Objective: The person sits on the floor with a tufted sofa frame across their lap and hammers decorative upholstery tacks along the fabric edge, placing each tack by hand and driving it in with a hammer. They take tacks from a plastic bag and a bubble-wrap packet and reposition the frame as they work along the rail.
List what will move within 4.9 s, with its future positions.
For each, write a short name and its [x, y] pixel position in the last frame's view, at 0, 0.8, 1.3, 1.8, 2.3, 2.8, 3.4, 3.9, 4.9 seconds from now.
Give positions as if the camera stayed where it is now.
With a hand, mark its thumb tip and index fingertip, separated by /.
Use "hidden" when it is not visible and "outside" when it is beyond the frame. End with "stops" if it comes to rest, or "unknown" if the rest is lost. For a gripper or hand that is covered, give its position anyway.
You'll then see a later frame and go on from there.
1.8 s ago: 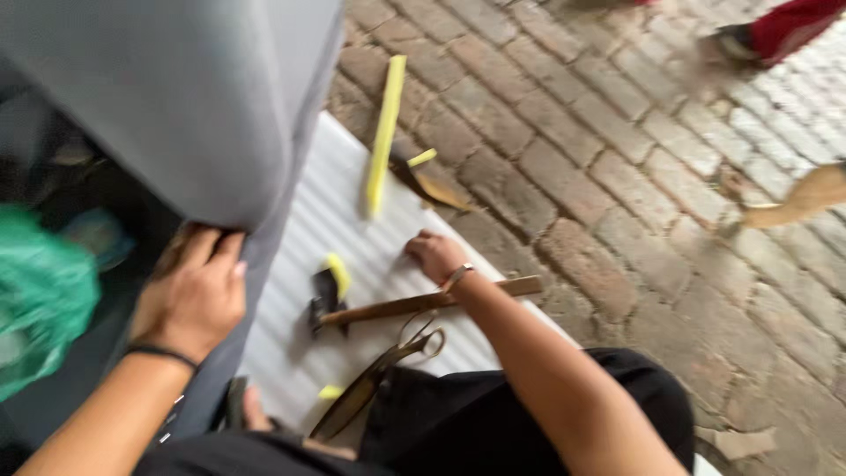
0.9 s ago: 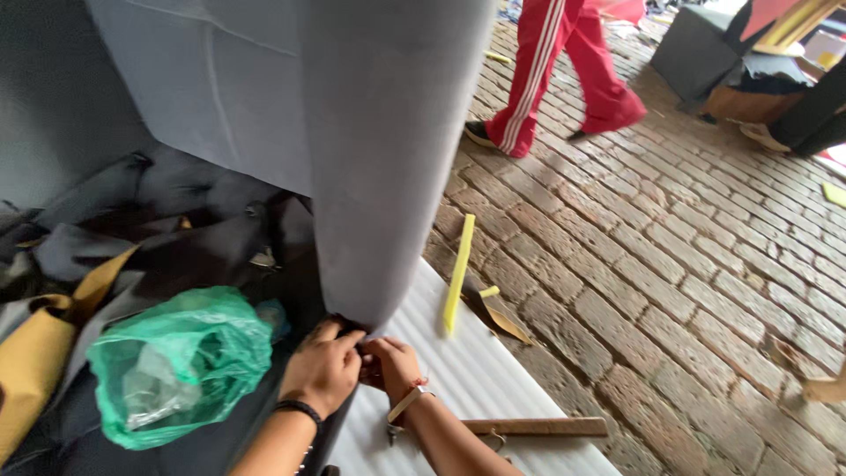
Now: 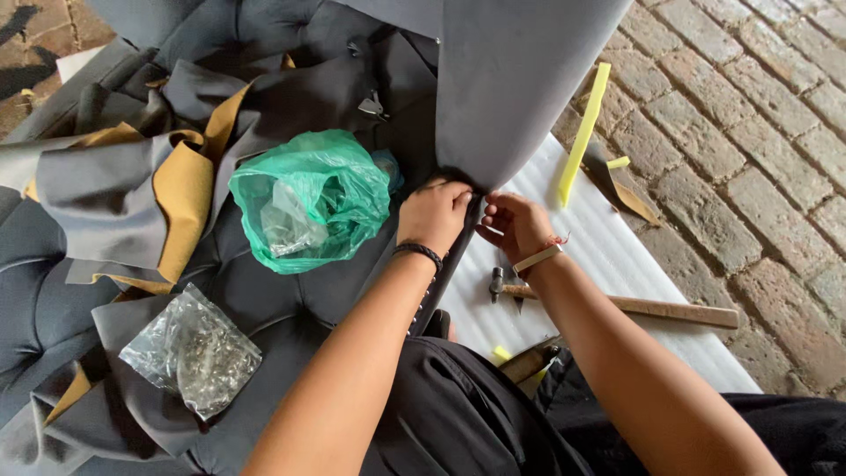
wooden-handled hammer: [615, 304] [615, 304] [615, 304] [616, 309] [602, 252] [567, 236] [566, 239] [563, 240] [584, 239]
left hand: [466, 192]/[466, 190] [467, 197]/[468, 192] [483, 197]/[475, 190] [499, 194]/[490, 191] [508, 192]/[498, 190] [496, 191]/[485, 187] [498, 189]/[488, 186] [497, 189]/[487, 185] [482, 193]/[484, 178]
right hand: [497, 196]/[494, 200] [482, 195]/[480, 200] [487, 195]/[486, 198] [582, 307]/[586, 287] [611, 261]/[615, 239] [567, 250]/[572, 228] [564, 253]/[573, 229] [563, 252]/[573, 233] [588, 248]/[590, 230]

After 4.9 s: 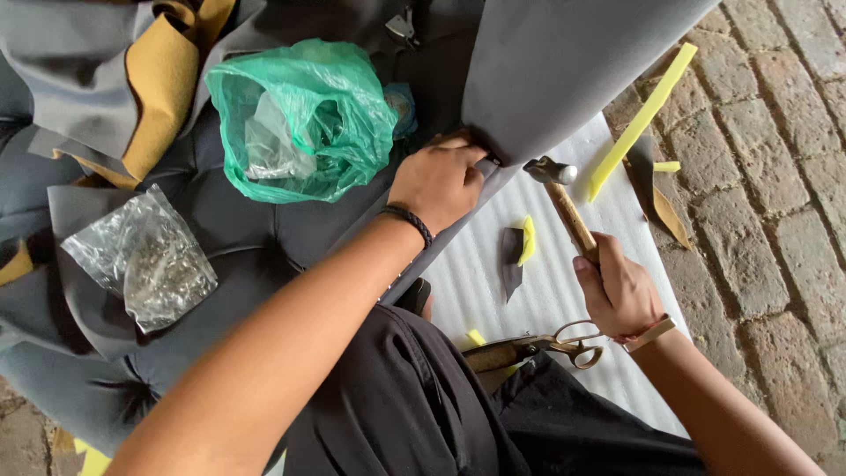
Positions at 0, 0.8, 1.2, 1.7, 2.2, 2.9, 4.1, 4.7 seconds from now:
wooden-handled hammer: [586, 245] [564, 236] [561, 231] [552, 233] [552, 235] [562, 236] [510, 280] [524, 275]
left hand: [473, 166]/[482, 150] [470, 163]/[484, 148] [470, 163]/[482, 153] [463, 162]/[473, 154] [464, 160]/[476, 151] [460, 154]/[479, 144] [143, 317]/[147, 301] [281, 177]/[245, 108]
right hand: [577, 261]/[587, 241] [551, 244]/[565, 232] [552, 245]/[565, 236] [541, 247]/[558, 237] [540, 248]/[558, 243] [537, 239]/[561, 227] [526, 331]/[545, 305] [521, 367]/[521, 340]

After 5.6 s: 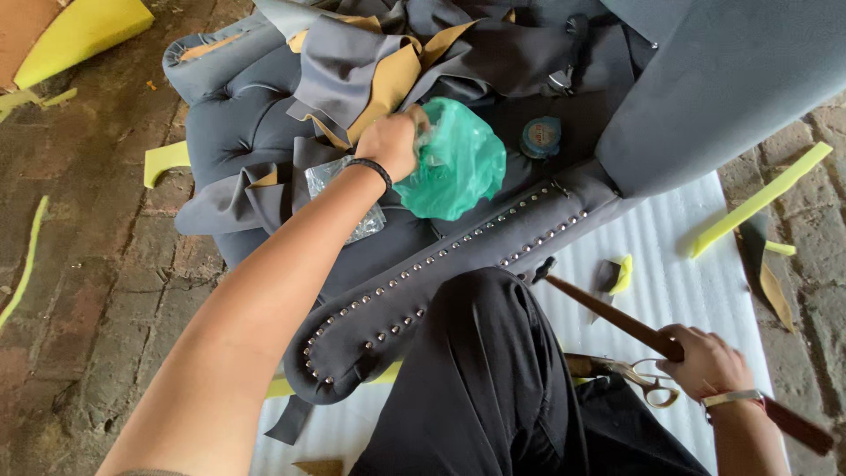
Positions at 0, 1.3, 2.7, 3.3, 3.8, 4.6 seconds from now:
wooden-handled hammer: [661, 344] [638, 326] stops
small crumpled clear plastic pouch: hidden [458, 129] [501, 143] [472, 126] [450, 121] [476, 114]
left hand: [408, 144]/[423, 127] [426, 87]/[422, 94] [433, 150]/[420, 141] [396, 134]/[406, 120] [399, 139]/[404, 125] [406, 134]/[415, 122]
right hand: [658, 365]/[663, 337] [452, 151]/[467, 118] [489, 123]/[484, 130] [436, 133]/[446, 113] [419, 122]/[426, 91] [448, 111]/[454, 101]

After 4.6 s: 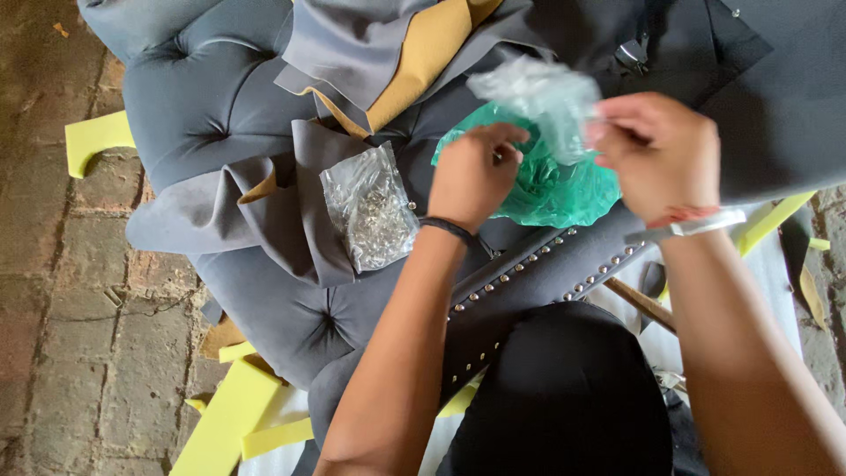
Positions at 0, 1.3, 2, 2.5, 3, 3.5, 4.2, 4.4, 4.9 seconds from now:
wooden-handled hammer: [654, 311] [654, 311] [654, 311] [654, 311] outside outside outside outside outside
small crumpled clear plastic pouch: [542, 100] [749, 258] stops
silver dome-headed tack: hidden [767, 314] hidden hidden hidden hidden hidden [752, 222] [763, 224]
left hand: [508, 149]/[522, 133] [793, 323]/[801, 313] [828, 335]/[821, 329] [787, 283]/[789, 270] [776, 233]/[775, 229] [772, 234]/[766, 235] [748, 231]/[747, 217] [749, 227]/[749, 213] [757, 230]/[759, 218]
right hand: [592, 126]/[597, 110] [782, 322]/[748, 319] [802, 330]/[788, 325] [802, 332]/[783, 314] [763, 382]/[762, 361] outside outside outside outside

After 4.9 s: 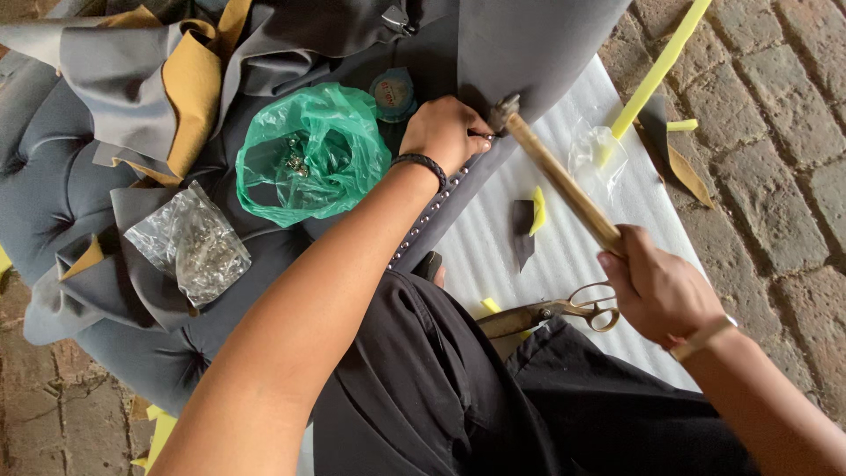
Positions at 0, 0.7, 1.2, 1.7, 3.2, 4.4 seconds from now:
wooden-handled hammer: [604, 233] [609, 236] [705, 172] [715, 177] [697, 229] [600, 237]
left hand: [486, 144]/[488, 131] [487, 144]/[487, 130] [521, 202]/[520, 203] [620, 204]/[611, 197] [516, 144]/[514, 138] [493, 141]/[481, 133]
right hand: [603, 256]/[616, 245] [608, 261]/[616, 244] [676, 236]/[687, 235] [684, 223]/[682, 229] [671, 246]/[658, 250] [604, 260]/[611, 246]

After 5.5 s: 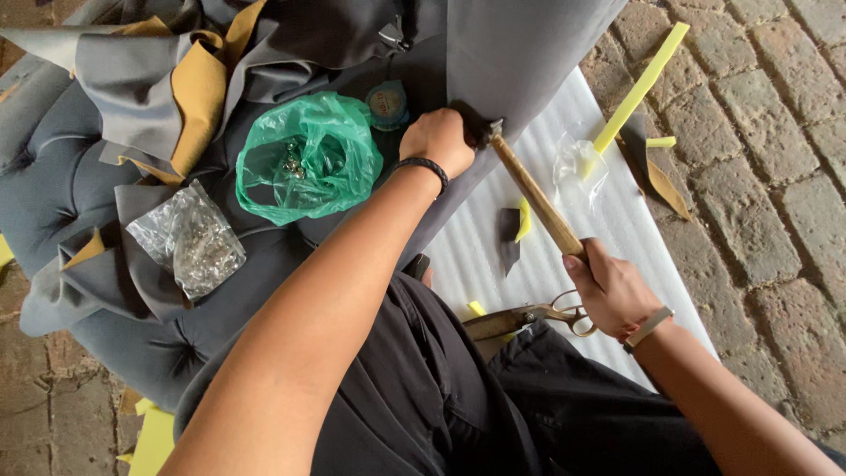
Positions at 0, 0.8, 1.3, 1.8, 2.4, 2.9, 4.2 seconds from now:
wooden-handled hammer: [568, 243] [569, 244] [588, 233] [565, 247] [556, 239] [570, 230] [586, 239]
left hand: [465, 143]/[456, 137] [438, 146]/[446, 131] [442, 144]/[448, 132] [440, 146]/[447, 135] [286, 170]/[286, 167] [288, 174]/[293, 166] [456, 175]/[449, 162]
right hand: [569, 263]/[582, 269] [565, 258]/[580, 268] [572, 249]/[572, 259] [563, 260]/[568, 266] [547, 270]/[563, 266] [559, 264]/[567, 261] [570, 265]/[590, 272]

